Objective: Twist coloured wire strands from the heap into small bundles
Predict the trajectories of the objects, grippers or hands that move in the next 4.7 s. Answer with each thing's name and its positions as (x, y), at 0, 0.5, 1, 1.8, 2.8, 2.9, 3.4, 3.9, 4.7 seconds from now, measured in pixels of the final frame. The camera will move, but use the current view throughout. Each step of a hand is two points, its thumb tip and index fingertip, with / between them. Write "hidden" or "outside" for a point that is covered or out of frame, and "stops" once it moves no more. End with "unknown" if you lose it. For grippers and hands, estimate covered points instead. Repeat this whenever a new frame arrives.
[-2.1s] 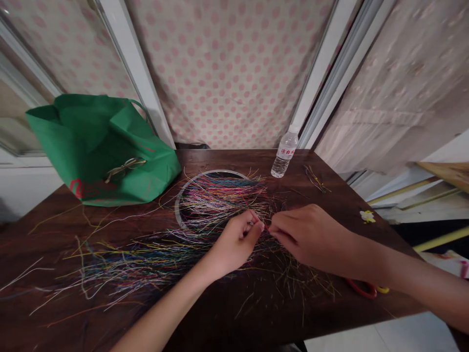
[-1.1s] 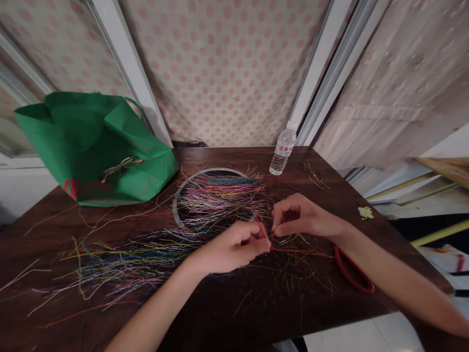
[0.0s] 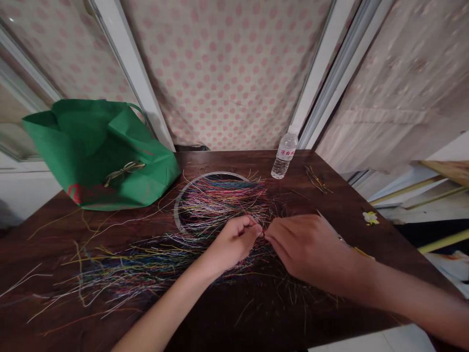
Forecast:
red and orange wire bundle: (264, 233) (272, 245) (262, 227) (265, 232) (263, 221) (264, 222) (269, 235) (269, 233) (261, 223)
left hand: (268, 227)/(259, 236) (273, 241)/(263, 250) (264, 221)/(257, 231) (269, 232)/(268, 244) (258, 232)/(267, 234) (259, 230)/(266, 235) (272, 228)/(264, 241) (272, 230)/(265, 239) (257, 226)/(259, 235)
right hand: (272, 234)/(276, 249) (270, 240)/(276, 245) (271, 243)/(268, 250) (273, 237)/(276, 245) (265, 225)/(263, 221) (266, 225)/(264, 222) (274, 235)/(269, 238) (277, 235)/(274, 239) (270, 242)/(267, 246)

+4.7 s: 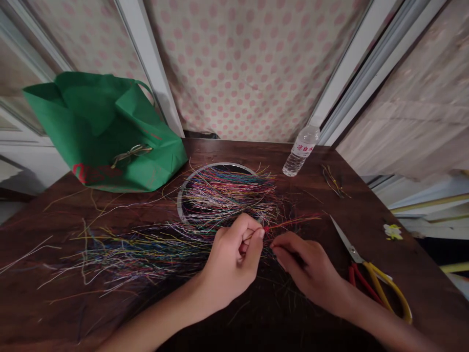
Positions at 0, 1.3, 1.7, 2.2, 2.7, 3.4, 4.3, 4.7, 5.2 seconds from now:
red and orange wire bundle: (267, 230) (271, 240) (285, 263) (258, 232) (280, 255) (260, 230) (268, 254) (263, 227) (269, 258)
left hand: (263, 233)/(263, 245) (261, 244)/(265, 247) (273, 268)/(273, 283) (249, 237)/(255, 238) (265, 265)/(273, 264) (249, 235)/(257, 228) (254, 259)/(274, 255) (255, 236)/(263, 227) unknown
right hand: (276, 252)/(272, 255) (321, 287)/(301, 305) (295, 241)/(291, 259) (260, 250)/(263, 261) (295, 229)/(290, 241) (271, 257)/(273, 267) (264, 239)/(268, 243) (282, 255)/(278, 272) (266, 244)/(269, 253)

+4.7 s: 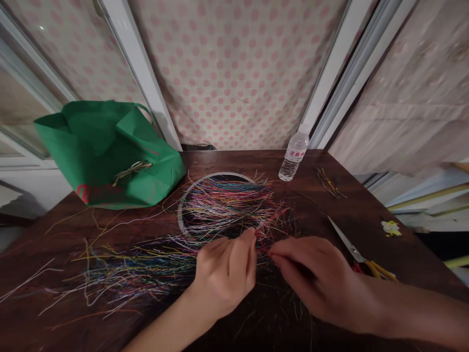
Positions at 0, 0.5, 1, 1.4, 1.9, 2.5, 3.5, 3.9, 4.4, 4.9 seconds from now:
red and orange wire bundle: (259, 232) (266, 261) (260, 232) (257, 230) (266, 241) (276, 263) (276, 256) (254, 239) (252, 232) (257, 249)
right hand: (278, 258)/(276, 274) (261, 248)/(265, 256) (282, 270)/(275, 276) (266, 245)/(269, 236) (273, 266)/(273, 272) (273, 240)/(289, 251) (278, 255)/(290, 268) (252, 239)/(260, 253) (253, 235)/(262, 255) (263, 254)/(269, 268)

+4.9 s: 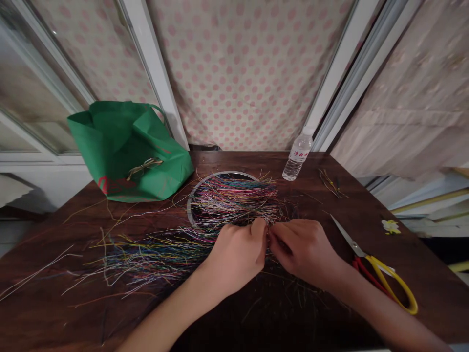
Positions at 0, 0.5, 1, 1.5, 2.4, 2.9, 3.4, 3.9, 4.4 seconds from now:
red and orange wire bundle: (267, 233) (280, 254) (282, 249) (287, 248) (282, 237) (278, 239) (282, 237) (277, 252) (276, 275)
left hand: (259, 233)/(263, 239) (277, 253)/(271, 261) (273, 249)/(278, 253) (278, 250)/(280, 256) (271, 236)/(276, 236) (269, 242)/(273, 247) (270, 240)/(277, 249) (285, 249)/(280, 263) (278, 276)/(279, 295)
right hand: (273, 237)/(278, 250) (281, 256)/(293, 260) (281, 245)/(282, 255) (286, 244)/(290, 259) (285, 238)/(287, 244) (286, 243)/(279, 238) (295, 244)/(295, 253) (289, 260)/(281, 265) (285, 277)/(278, 294)

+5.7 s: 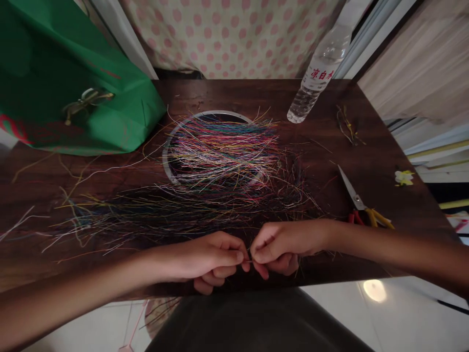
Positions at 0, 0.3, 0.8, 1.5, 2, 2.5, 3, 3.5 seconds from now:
red and orange wire bundle: (249, 260) (248, 261) (245, 275) (256, 321) (260, 294) (244, 220) (250, 209) (263, 219)
left hand: (253, 257)/(246, 269) (259, 264)/(246, 269) (235, 270)/(231, 288) (216, 257)/(258, 297) (195, 244)/(241, 267) (245, 221)/(254, 214) (250, 205)/(260, 209) (260, 217)/(272, 216)
right hand: (252, 264)/(266, 277) (247, 266)/(264, 281) (254, 280)/(268, 295) (270, 333)/(282, 351) (280, 326)/(288, 339) (254, 235)/(259, 250) (260, 233)/(260, 244) (268, 231)/(279, 251)

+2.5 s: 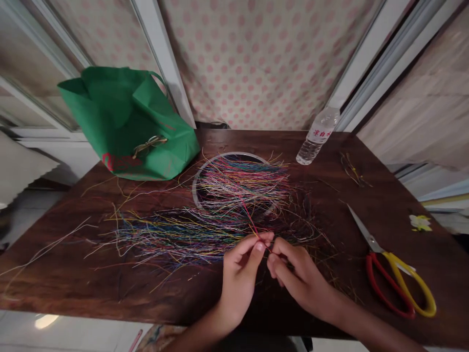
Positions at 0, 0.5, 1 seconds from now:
red and orange wire bundle: (262, 242) (267, 234) (279, 241)
left hand: (264, 243)/(271, 237) (268, 230)/(276, 234) (277, 239)/(287, 239)
right hand: (270, 257)/(275, 272) (275, 258)/(276, 270) (283, 254)/(294, 274)

